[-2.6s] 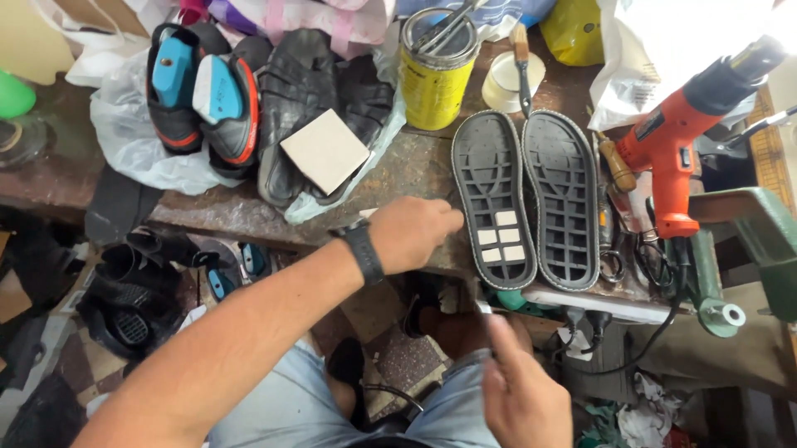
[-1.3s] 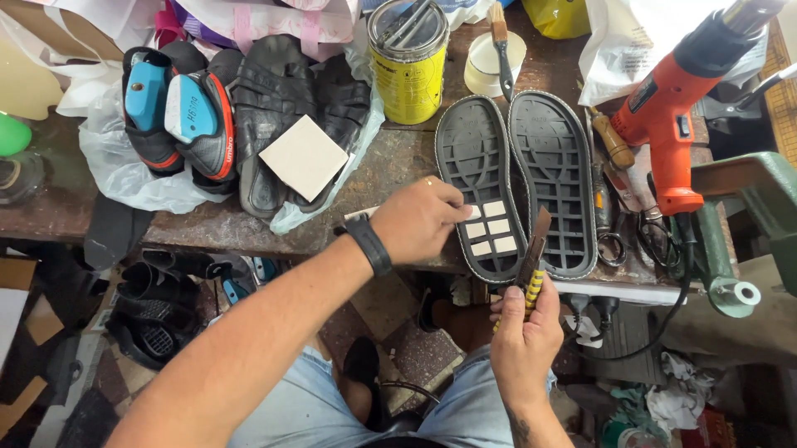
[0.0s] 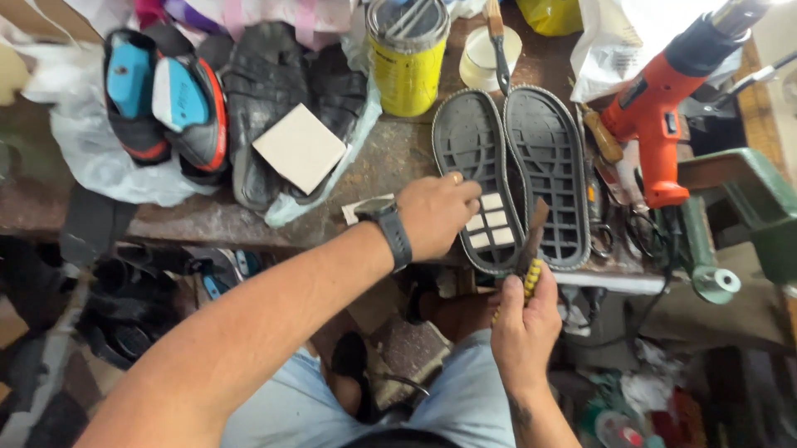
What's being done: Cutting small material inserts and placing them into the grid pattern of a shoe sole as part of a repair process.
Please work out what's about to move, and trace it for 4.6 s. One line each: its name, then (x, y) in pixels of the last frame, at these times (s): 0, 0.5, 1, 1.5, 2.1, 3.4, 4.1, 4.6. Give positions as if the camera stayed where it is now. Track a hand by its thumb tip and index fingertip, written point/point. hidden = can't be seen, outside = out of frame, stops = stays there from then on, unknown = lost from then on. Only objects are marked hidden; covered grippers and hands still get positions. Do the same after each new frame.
yellow and black utility knife: (532, 258) (514, 297) (402, 228) (398, 228) (402, 253) (549, 270) stops
cream foam strip: (366, 209) (378, 205) (389, 211) (389, 208) (373, 205) (363, 208) stops
small cream foam insert: hidden hidden hidden hidden (396, 211) hidden hidden (507, 255)
left hand: (460, 211)/(464, 215) (375, 219)/(381, 201) (385, 218)/(384, 210) (387, 219)/(386, 209) (375, 211)/(369, 207) (502, 258)/(509, 252) (519, 240)/(515, 240) (510, 236)/(503, 223)
right hand: (517, 281)/(527, 261) (496, 318)/(532, 279) (403, 270)/(404, 229) (402, 271)/(401, 229) (414, 299)/(411, 253) (497, 274)/(532, 274) stops

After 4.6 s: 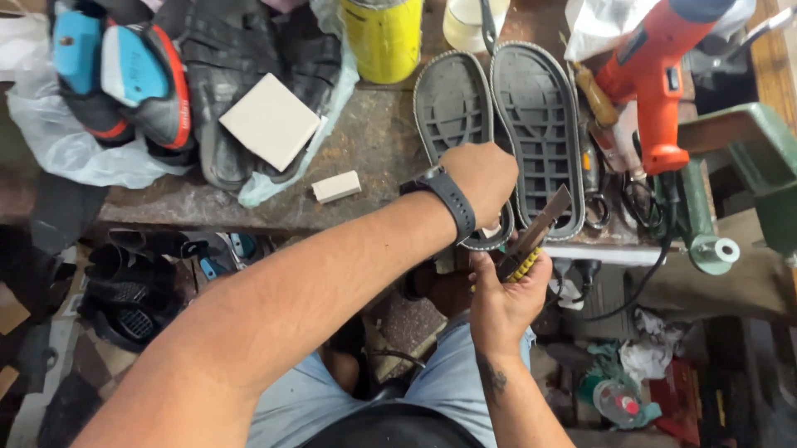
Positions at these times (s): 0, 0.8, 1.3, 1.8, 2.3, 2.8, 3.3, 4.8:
yellow and black utility knife: (530, 241) (372, 214) (364, 209) (364, 215) (521, 271) (538, 233) stops
cream foam strip: (336, 187) (353, 186) (349, 188) (342, 187) (336, 187) stops
small cream foam insert: hidden hidden hidden (359, 185) (386, 188) hidden hidden (473, 233)
left hand: (495, 210)/(487, 197) (345, 193)/(341, 206) (341, 190)/(339, 209) (347, 191)/(346, 204) (384, 190)/(389, 192) (470, 232)/(472, 236) (479, 230)/(487, 227) (466, 233)/(450, 239)
right hand: (482, 251)/(513, 246) (380, 247)/(375, 204) (371, 244)/(366, 202) (382, 265)/(368, 221) (478, 281)/(509, 262) (475, 251)/(539, 229) stops

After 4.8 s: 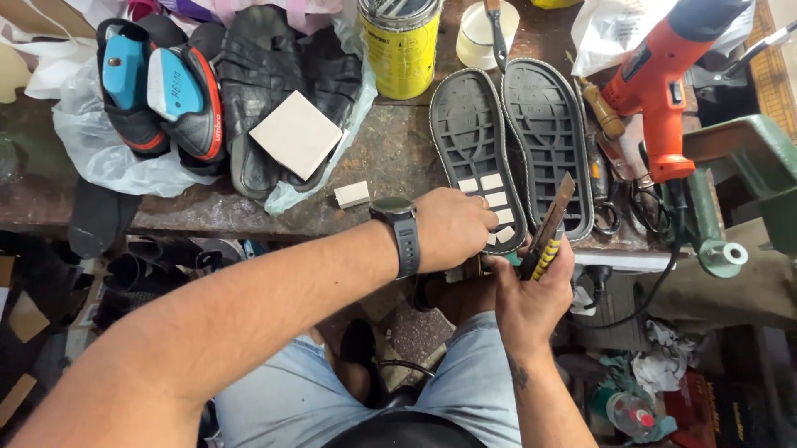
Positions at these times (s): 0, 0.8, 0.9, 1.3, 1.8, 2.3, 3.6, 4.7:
yellow and black utility knife: (548, 236) (544, 232) (543, 232) (545, 231) (543, 232) (542, 230) (528, 235) (391, 225)
cream foam strip: (352, 194) (352, 194) (352, 194) (352, 194) (352, 194) (352, 194) (352, 194) (386, 206)
small cream foam insert: (489, 238) (486, 236) (485, 236) (485, 235) hidden hidden (476, 219) (476, 219)
black rubber grid sole: (476, 161) (476, 161) (476, 161) (476, 161) (475, 159) (472, 156) (470, 161) (471, 142)
left hand: (483, 238)/(467, 244) (481, 249)/(478, 233) (480, 248)/(479, 233) (474, 244)/(473, 233) (487, 245)/(476, 250) (491, 250)/(487, 244) (417, 238)/(474, 167) (379, 206)/(363, 151)
right hand: (490, 255)/(555, 232) (486, 251)/(550, 228) (487, 251)/(550, 228) (486, 252)/(553, 226) (487, 253)/(555, 225) (488, 252)/(555, 225) (475, 253)/(532, 226) (397, 268)/(400, 221)

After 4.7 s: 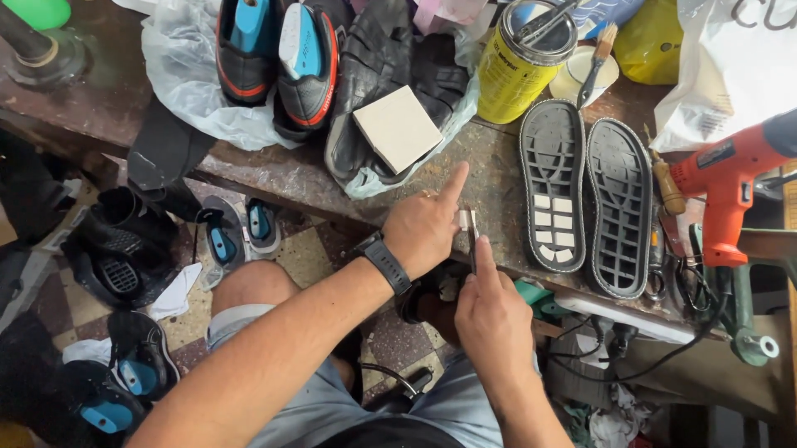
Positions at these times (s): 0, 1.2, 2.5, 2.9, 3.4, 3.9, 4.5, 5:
yellow and black utility knife: (473, 241) (474, 263) (593, 278) (600, 287) (695, 310) (686, 302) (678, 299) (670, 292)
cream foam strip: (463, 220) hidden (453, 191) stops
left hand: (458, 219)/(464, 164) (442, 212)/(477, 191) (547, 177)/(559, 190) (550, 180)/(557, 191) (613, 235)/(611, 240) (602, 252)/(597, 263) (626, 267)/(622, 265) (612, 267)/(615, 268)
right hand: (471, 284)/(483, 240) (479, 313)/(485, 267) (584, 296)/(606, 276) (590, 303)/(614, 284) (659, 308)/(677, 299) (653, 303)/(672, 294) (644, 301)/(668, 292) (641, 296)/(666, 289)

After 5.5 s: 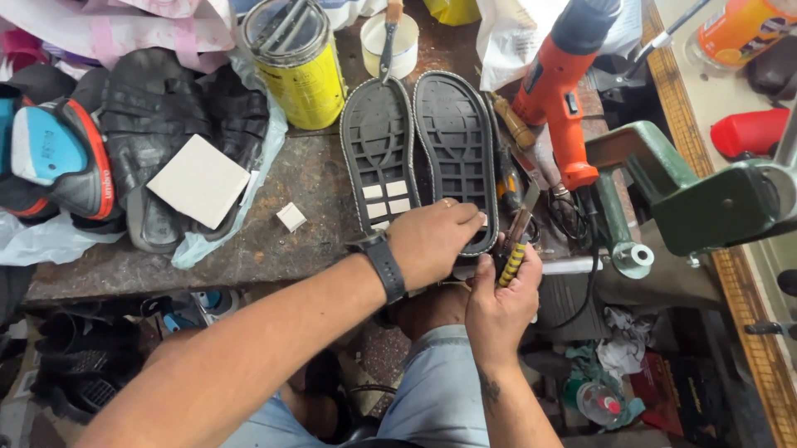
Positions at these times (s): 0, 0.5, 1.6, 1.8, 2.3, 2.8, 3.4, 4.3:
yellow and black utility knife: (516, 241) (495, 284) (307, 246) (305, 245) (313, 259) (450, 268) (538, 246) (530, 223)
cream foam strip: (291, 217) (291, 217) (307, 225) (307, 223) hidden hidden (287, 227) (287, 227)
left hand: (474, 236)/(480, 225) (353, 250)/(376, 205) (292, 227)/(299, 240) (293, 228)/(301, 240) (291, 224)/(288, 238) (317, 239)/(316, 244) (251, 182)/(274, 166) (453, 202)/(461, 208)
right hand: (493, 256)/(517, 241) (471, 315)/(493, 277) (320, 284)/(312, 242) (321, 281)/(307, 238) (339, 307)/(327, 263) (437, 299)/(466, 257) (504, 258)/(517, 262) (482, 244)/(514, 230)

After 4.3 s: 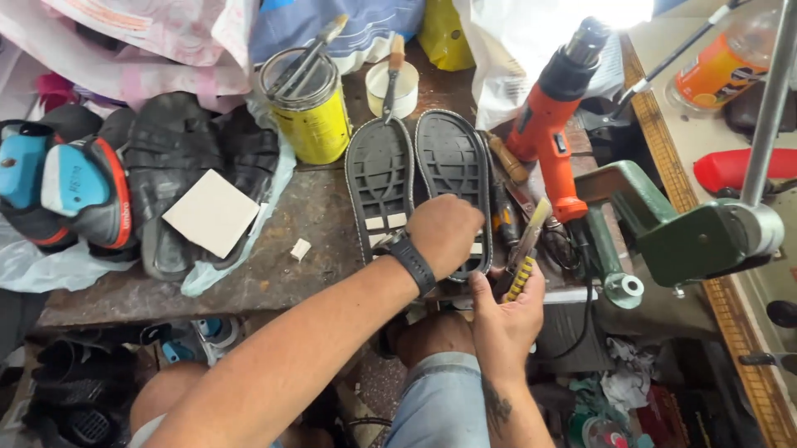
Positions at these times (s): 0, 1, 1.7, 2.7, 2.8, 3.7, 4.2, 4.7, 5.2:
yellow and black utility knife: (524, 255) (518, 251) (515, 254) (516, 249) (515, 243) (516, 243) (515, 245) (420, 349) (330, 284)
square cream foam block: (212, 213) (212, 213) (212, 213) (212, 213) (212, 213) (212, 213) (212, 213) (235, 208) (315, 254)
cream foam strip: (300, 249) (300, 249) (300, 249) (480, 213) (479, 211) (478, 215) (463, 220) (447, 225) (447, 225)
left hand: (452, 234)/(460, 240) (452, 238)/(464, 238) (257, 243)/(285, 228) (459, 209)/(468, 218) (455, 206)/(476, 217) (457, 222)/(479, 217) (477, 233)/(495, 218) (257, 245)/(199, 189) (323, 297)/(303, 242)
right hand: (479, 275)/(510, 261) (480, 276)/(513, 249) (476, 279)/(505, 263) (477, 273)/(511, 247) (477, 273)/(513, 245) (475, 272)/(510, 244) (483, 279)/(503, 253) (402, 377)/(424, 335) (332, 322)/(336, 273)

